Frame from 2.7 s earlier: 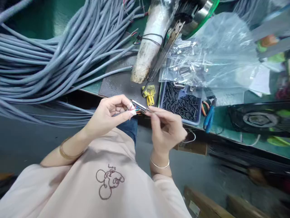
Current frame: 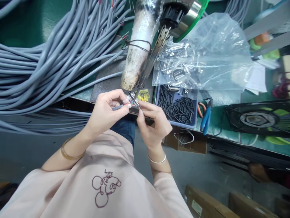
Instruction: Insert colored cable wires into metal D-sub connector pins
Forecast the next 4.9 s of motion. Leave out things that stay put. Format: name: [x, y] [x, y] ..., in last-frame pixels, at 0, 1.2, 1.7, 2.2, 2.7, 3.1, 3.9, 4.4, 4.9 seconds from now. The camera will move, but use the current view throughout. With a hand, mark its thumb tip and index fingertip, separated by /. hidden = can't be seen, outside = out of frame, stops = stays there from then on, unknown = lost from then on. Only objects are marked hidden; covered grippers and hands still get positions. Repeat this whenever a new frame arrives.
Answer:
left hand: [130, 107]/[126, 108] [129, 114]/[126, 113] [131, 112]/[127, 111] [132, 114]/[128, 113] [130, 114]/[127, 113] [130, 106]/[126, 106] [130, 110]/[127, 107] [131, 107]/[127, 106] [130, 106]/[126, 105]

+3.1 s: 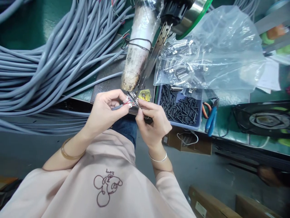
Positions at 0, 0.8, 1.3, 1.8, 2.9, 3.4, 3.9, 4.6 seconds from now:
metal D-sub connector: [133, 99] [133, 101] [132, 100] [133, 100] [139, 134] [138, 133] [132, 123] [130, 113]
grey cable with colored wires: [118, 107] [118, 108] [118, 107] [118, 106] [121, 141] [120, 136] [116, 129] [119, 123]
left hand: [130, 107]/[126, 107] [130, 111]/[126, 108] [131, 108]/[127, 107] [130, 107]/[126, 106] [129, 140]/[133, 148] [131, 139]/[130, 140] [129, 134]/[122, 129] [122, 126]/[125, 122]
right hand: [138, 110]/[137, 115] [138, 110]/[137, 116] [136, 108]/[136, 113] [136, 109]/[135, 116] [140, 125]/[145, 132] unknown

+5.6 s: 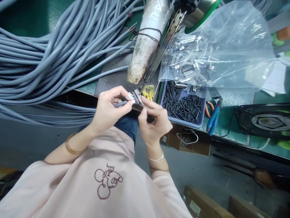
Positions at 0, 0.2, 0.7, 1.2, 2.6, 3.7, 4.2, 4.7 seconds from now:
metal D-sub connector: [138, 97] [139, 95] [140, 93] [139, 97] [138, 95] [136, 111] [144, 128] [144, 114]
grey cable with colored wires: [121, 104] [122, 102] [123, 99] [122, 102] [122, 101] [119, 121] [128, 125] [127, 116]
left hand: [133, 102]/[130, 103] [133, 100]/[130, 102] [134, 98]/[133, 99] [134, 101]/[132, 101] [129, 100]/[133, 104] [125, 126]/[125, 122] [136, 128]/[134, 131] [136, 121]/[128, 120]
right hand: [142, 109]/[141, 114] [143, 108]/[143, 113] [144, 104]/[145, 109] [143, 107]/[143, 113] [141, 106]/[141, 111] [129, 123]/[131, 128] [186, 93]/[190, 101] [188, 95]/[194, 98]

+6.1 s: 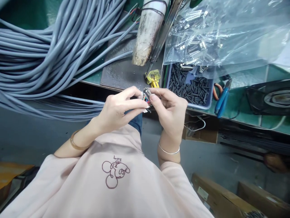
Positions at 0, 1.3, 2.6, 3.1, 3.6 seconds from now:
metal D-sub connector: [147, 96] [143, 81] [145, 74] [144, 77] [143, 81]
grey cable with colored wires: [134, 107] [127, 89] [127, 81] [128, 84] [128, 87]
left hand: [144, 108]/[147, 109] [137, 89]/[135, 91] [137, 81]/[138, 85] [137, 85]/[137, 87] [136, 86]/[136, 88]
right hand: [149, 94]/[144, 92] [148, 92]/[152, 97] [147, 82]/[147, 87] [148, 84]/[149, 91] [148, 86]/[149, 94]

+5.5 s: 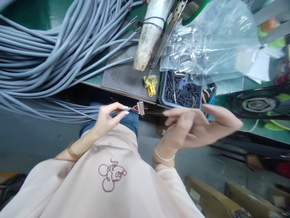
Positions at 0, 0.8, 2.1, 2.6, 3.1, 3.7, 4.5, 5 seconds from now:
metal D-sub connector: hidden [185, 75] [187, 90] [158, 88] [156, 90] [152, 93] [148, 91] [147, 87]
grey cable with colored wires: hidden [109, 62] [129, 99] [128, 92] [134, 98] [132, 99] [132, 102] [130, 90]
left hand: [128, 112]/[127, 112] [113, 63]/[107, 67] [140, 97]/[138, 98] [145, 92]/[136, 92] [148, 99]/[139, 99] [148, 97]/[138, 99] [143, 101]/[142, 106] [143, 88]/[139, 91]

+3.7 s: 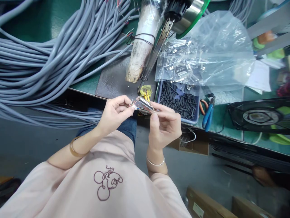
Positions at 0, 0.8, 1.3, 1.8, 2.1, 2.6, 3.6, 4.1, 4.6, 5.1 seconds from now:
metal D-sub connector: [145, 105] [141, 103] [141, 98] [141, 97] [142, 96] [140, 98] [141, 94] [139, 96] [139, 98] [138, 105]
grey cable with colored wires: [124, 110] [125, 113] [123, 101] [124, 98] [124, 97] [123, 100] [123, 98] [123, 100] [123, 102] [121, 111]
left hand: [140, 109]/[131, 111] [136, 112]/[135, 117] [136, 100]/[132, 102] [137, 97]/[130, 99] [136, 96]/[129, 99] [136, 99]/[130, 101] [135, 97]/[132, 100] [135, 99]/[131, 102] [136, 101]/[131, 104] [134, 115]/[134, 108]
right hand: [151, 114]/[152, 116] [144, 110]/[144, 113] [143, 109]/[143, 112] [143, 106]/[143, 109] [143, 105]/[143, 108] [142, 106]/[142, 109] [143, 102]/[143, 106] [141, 104]/[140, 107] [141, 106]/[140, 110] [139, 107]/[140, 113]

